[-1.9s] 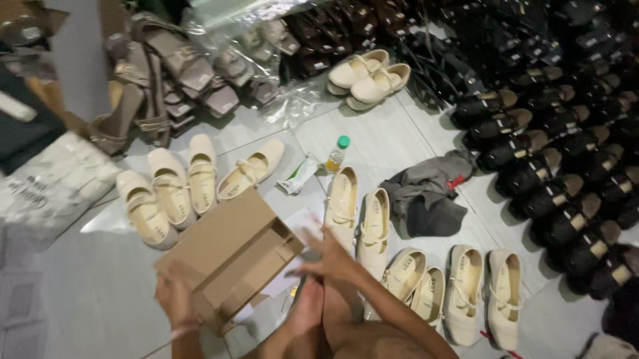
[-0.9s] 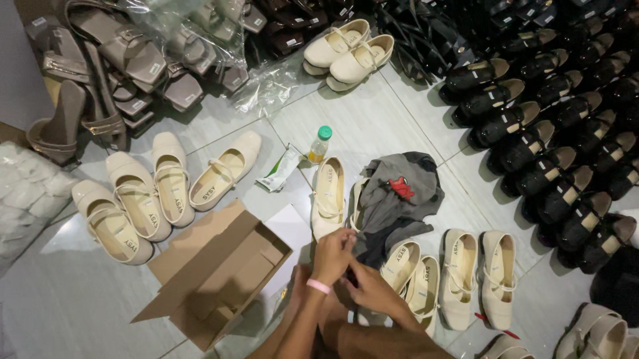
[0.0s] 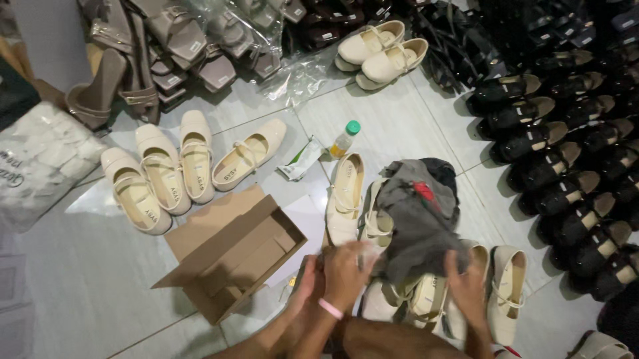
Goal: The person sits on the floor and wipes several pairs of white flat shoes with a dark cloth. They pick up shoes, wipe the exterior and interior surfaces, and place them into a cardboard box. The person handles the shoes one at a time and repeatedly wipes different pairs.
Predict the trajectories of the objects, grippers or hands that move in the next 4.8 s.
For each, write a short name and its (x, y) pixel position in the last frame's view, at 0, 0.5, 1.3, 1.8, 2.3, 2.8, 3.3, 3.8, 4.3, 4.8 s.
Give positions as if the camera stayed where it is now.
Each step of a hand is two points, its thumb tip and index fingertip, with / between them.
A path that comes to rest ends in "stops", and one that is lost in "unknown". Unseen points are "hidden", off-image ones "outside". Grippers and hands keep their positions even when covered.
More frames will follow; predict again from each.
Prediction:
dark grey cloth with red patch: (419, 219) (418, 192) (409, 181) (403, 188) (404, 191) (389, 192) (390, 202) (354, 231) (339, 234) (336, 221)
small bottle with green cap: (344, 140) (344, 140) (346, 142) (380, 144) (382, 144) (325, 168) (313, 171) stops
cream flat shoe with strap: (345, 199) (352, 196) (292, 258) (265, 309) (277, 307) (285, 282) (277, 297) (300, 284) (299, 280) (296, 276)
left hand: (377, 260)/(367, 246) (354, 235)/(338, 224) (230, 282)/(219, 270) (176, 283)/(194, 261) (193, 267)/(224, 244) (258, 300)/(307, 261) (289, 321)/(307, 285) (309, 305)/(307, 253) (311, 298)/(302, 252) (310, 296)/(304, 257)
right hand: (451, 254)/(450, 253) (440, 152)/(438, 147) (343, 139)/(359, 128) (411, 141)/(399, 144) (412, 143)/(397, 143) (336, 163)/(348, 154) (370, 200)/(372, 193) (357, 288)/(359, 278) (331, 299)/(344, 281) (337, 278)/(356, 272)

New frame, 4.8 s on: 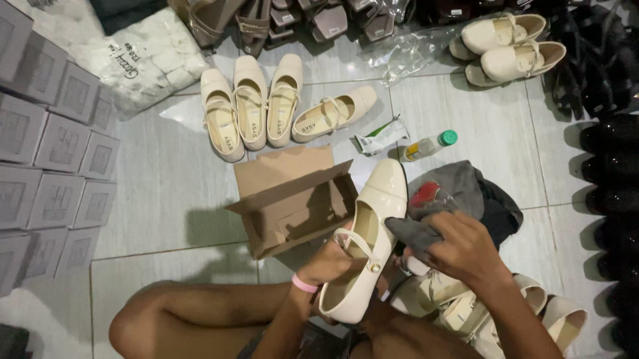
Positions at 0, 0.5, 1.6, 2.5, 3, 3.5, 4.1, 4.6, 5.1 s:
dark grey cloth with red patch: (451, 204) (463, 204) (461, 207) (469, 198) (467, 199) (467, 204) (479, 202) (483, 205) (477, 208)
cream flat shoe with strap: (366, 242) (367, 251) (380, 252) (406, 255) (407, 250) (405, 247) (402, 249) (409, 256) (411, 254)
left hand: (373, 266)/(375, 229) (365, 272)/(369, 226) (385, 266)/(362, 204) (407, 323)/(388, 224) (405, 311)/(383, 231) (403, 306)/(382, 228) (393, 291)/(384, 234) (399, 290)/(394, 240) (400, 291)/(396, 235)
right hand: (411, 259)/(435, 261) (412, 242)/(434, 236) (413, 237)/(432, 238) (450, 214)/(452, 193) (430, 252)/(446, 249) (417, 278)/(438, 268) (443, 247)/(461, 218) (441, 240)/(456, 225) (439, 248)/(446, 238)

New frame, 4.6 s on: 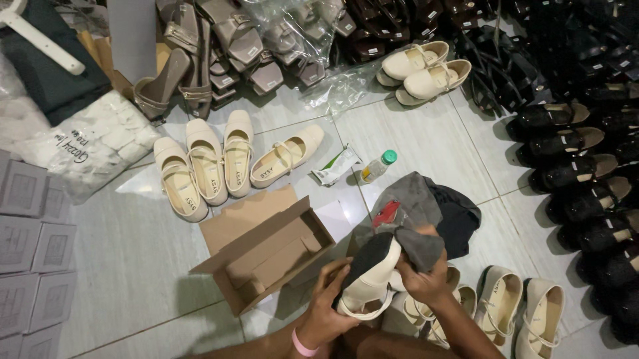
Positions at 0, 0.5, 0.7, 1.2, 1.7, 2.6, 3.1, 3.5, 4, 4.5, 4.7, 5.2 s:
dark grey cloth with red patch: (419, 214) (416, 218) (416, 212) (405, 219) (406, 170) (394, 224) (396, 230) (396, 235) (397, 234) (403, 230) (405, 233) (411, 226)
cream flat shoe with strap: (369, 276) (371, 274) (367, 281) (343, 265) (334, 174) (326, 238) (332, 248) (313, 235) (321, 242) (331, 239) (330, 233) (332, 263)
left hand: (368, 312)/(351, 264) (369, 313)/(352, 259) (372, 313)/(349, 257) (323, 263)/(328, 237) (316, 211)/(304, 173) (297, 254)/(300, 223) (305, 257)/(305, 228) (290, 244)/(290, 224) (280, 244)/(323, 223) (304, 243)/(344, 225) (309, 240)/(348, 231) (332, 270)/(333, 259)
right hand: (393, 254)/(402, 237) (393, 263)/(396, 251) (391, 234)/(387, 219) (377, 242)/(376, 234) (376, 275)/(373, 266) (353, 291)/(364, 274) (347, 300)/(361, 289) (366, 324)/(389, 313) (371, 302)/(376, 274) (362, 288)/(365, 266) (352, 312)/(361, 292) (414, 230)/(426, 232)

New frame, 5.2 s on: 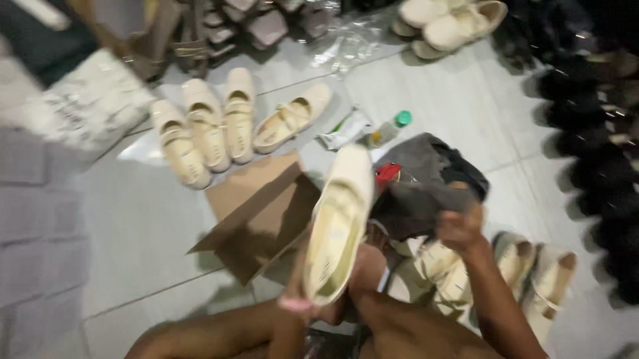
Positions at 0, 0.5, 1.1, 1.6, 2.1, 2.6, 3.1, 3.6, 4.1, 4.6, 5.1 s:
dark grey cloth with red patch: (424, 187) (540, 166) (480, 161) (486, 162) (479, 170) (474, 166) (438, 184) (425, 193) (425, 175) (431, 184) (424, 180)
small bottle with green cap: (389, 130) (389, 130) (390, 127) (425, 121) (452, 124) (399, 138) stops
cream flat shoe with strap: (339, 224) (292, 271) stops
cream flat shoe with strap: hidden (430, 197) (420, 214) (358, 228) (346, 247) (349, 236) (339, 228) (335, 236) (336, 227) (350, 241) (352, 256)
left hand: (338, 232)/(341, 221) (360, 250)/(354, 236) (416, 240)/(397, 219) (342, 228)/(325, 218) (301, 208)/(330, 201) (326, 212)/(364, 209) (304, 200)/(354, 201) (315, 201)/(353, 199) (315, 204)/(354, 200) (345, 239)/(326, 187) (326, 236)/(335, 203)
right hand: (427, 192)/(440, 194) outside (399, 129)/(413, 112) (447, 111)/(457, 117) (481, 126)/(464, 135) (408, 138)/(419, 128) (385, 234)/(390, 219) (369, 243)/(387, 239) (375, 226)/(385, 218) (392, 205)/(398, 186) (391, 230)/(396, 212)

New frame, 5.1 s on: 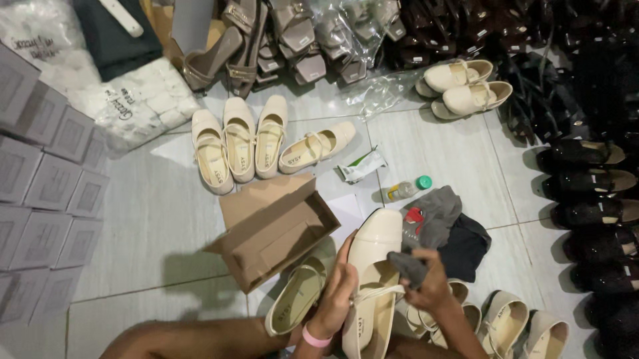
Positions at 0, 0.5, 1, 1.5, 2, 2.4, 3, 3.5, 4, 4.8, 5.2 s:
dark grey cloth with red patch: (437, 227) (440, 227) (449, 224) (456, 225) (459, 226) (458, 229) (455, 221) (448, 226) (439, 226) (432, 228) (434, 228)
cream flat shoe with strap: (372, 284) (375, 293) (379, 278) (380, 281) (366, 293) (363, 301) (375, 292) (375, 260) (368, 253) stops
left hand: (349, 262)/(357, 233) (349, 260)/(368, 240) (373, 264)/(376, 233) (362, 266)/(367, 240) (332, 265)/(356, 252) (335, 266)/(359, 257) (346, 264)/(371, 254) (367, 244)/(372, 223) (375, 258)/(360, 226) (369, 315)/(348, 264) (362, 297)/(347, 259)
right hand: (402, 270)/(407, 254) (406, 265)/(408, 252) (405, 253)/(416, 244) (409, 246)/(418, 235) (414, 271)/(420, 238) (401, 294)/(426, 271) (406, 261)/(420, 238) (385, 239)/(395, 226) (384, 258)/(388, 255) (376, 312)/(385, 306) (379, 311)/(376, 300)

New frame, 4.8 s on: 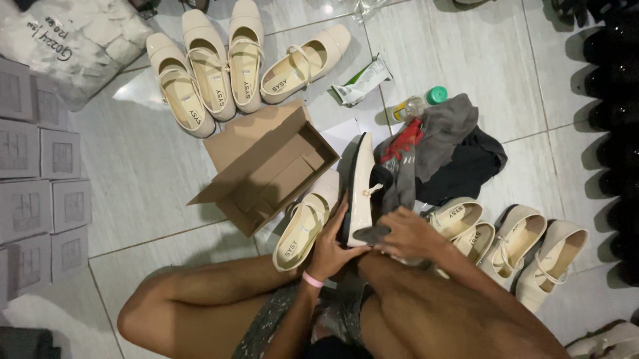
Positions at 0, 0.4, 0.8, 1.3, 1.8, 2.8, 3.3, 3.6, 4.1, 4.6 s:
dark grey cloth with red patch: (439, 152) (441, 152) (443, 155) (451, 153) (451, 150) (444, 157) (431, 175) stops
cream flat shoe with strap: (359, 191) (361, 190) (377, 199) (369, 229) (363, 239) (353, 226) (293, 200) (314, 222) stops
left hand: (369, 248)/(344, 200) (360, 233)/(341, 196) (380, 226)/(355, 174) (360, 192)/(360, 159) (354, 180)/(365, 163) (334, 171)/(332, 155) (224, 231)/(212, 219) (256, 259)/(236, 239) (260, 272)/(223, 248) (258, 277)/(215, 250)
right hand: (377, 243)/(386, 236) (379, 244)/(376, 233) (398, 213)/(388, 180) (381, 203)/(396, 179) (389, 223)/(407, 217) (408, 207)/(418, 190) (382, 218)/(359, 163) (375, 198)/(368, 156) (382, 194)/(371, 144) (383, 199)/(371, 143)

